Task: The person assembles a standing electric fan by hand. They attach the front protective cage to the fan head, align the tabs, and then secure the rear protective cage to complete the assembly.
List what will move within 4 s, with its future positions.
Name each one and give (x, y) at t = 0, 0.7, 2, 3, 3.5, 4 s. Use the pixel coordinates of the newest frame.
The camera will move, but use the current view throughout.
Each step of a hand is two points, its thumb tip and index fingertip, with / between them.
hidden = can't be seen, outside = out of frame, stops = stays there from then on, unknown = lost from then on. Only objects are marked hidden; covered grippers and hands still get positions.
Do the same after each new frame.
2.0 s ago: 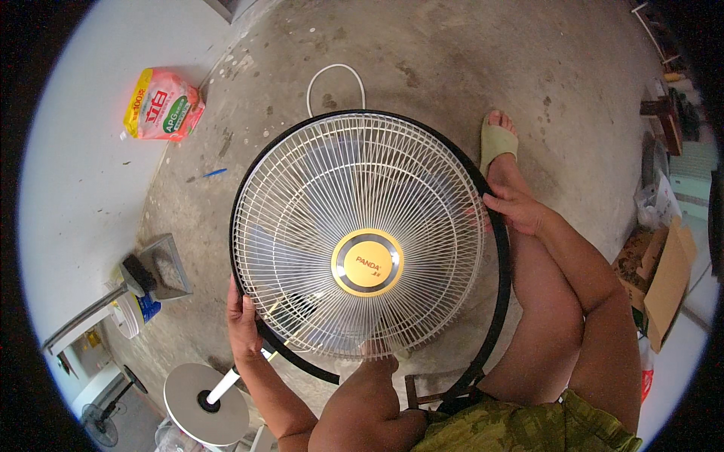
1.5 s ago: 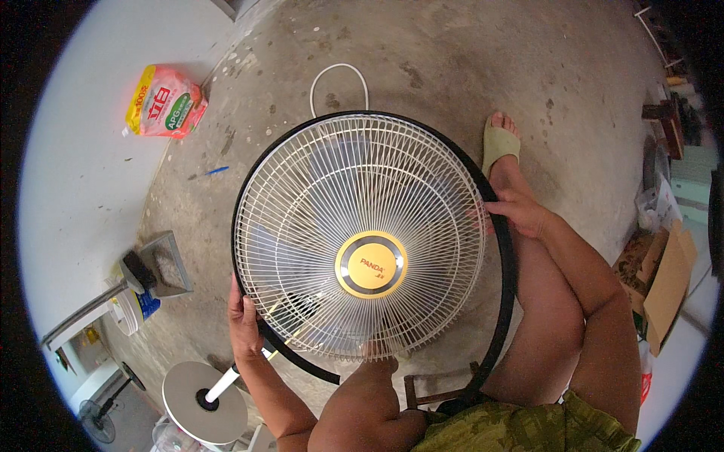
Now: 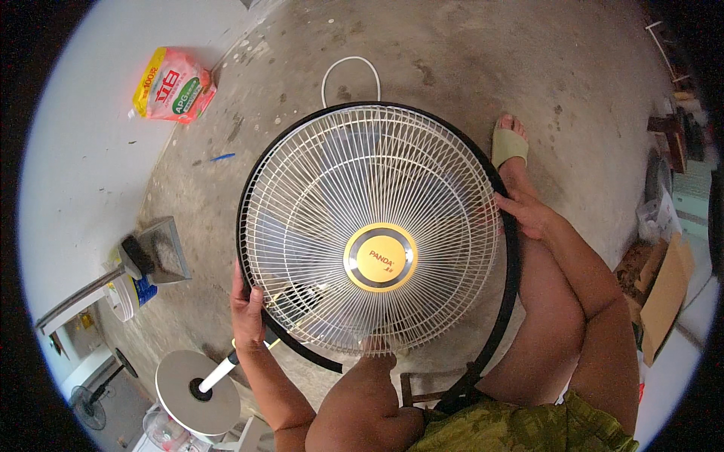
standing fan with white wire cage: (371, 233) (374, 236) (433, 369) (450, 364) (467, 394) (471, 394)
black plastic fan rim ring: (371, 103) (357, 97) outside (556, 129) (585, 211) (606, 198)
left hand: (260, 287)/(245, 256) (267, 286)/(245, 258) (211, 438)/(188, 384) (246, 421)/(239, 371) outside/(194, 374) (218, 426)/(215, 359)
right hand: (494, 194)/(490, 196) (512, 185)/(504, 170) (619, 244)/(593, 231) (601, 194)/(569, 169) (622, 226)/(585, 194) (629, 225)/(602, 224)

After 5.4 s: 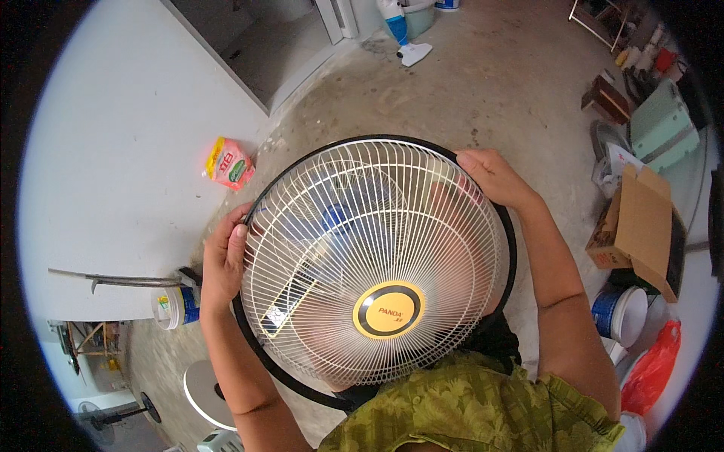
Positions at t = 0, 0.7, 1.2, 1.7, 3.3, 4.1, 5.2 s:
standing fan with white wire cage: (376, 267) (381, 269) (381, 271) (381, 271) (358, 282) (351, 284) (354, 289)
black plastic fan rim ring: (369, 138) (399, 143) (414, 151) (416, 153) (389, 163) (376, 163) (288, 194)
left hand: (241, 223)/(249, 205) (238, 229)/(245, 212) (239, 226)/(246, 210) (238, 227)/(247, 211) (219, 266)/(225, 254) (218, 268)/(223, 255) (243, 273)/(254, 265)
right hand: (458, 158)/(447, 164) (470, 175)/(457, 167) (473, 179)/(453, 176) (467, 180)/(448, 179) (461, 225)/(443, 213) (456, 221)/(439, 208) (465, 219)/(454, 215)

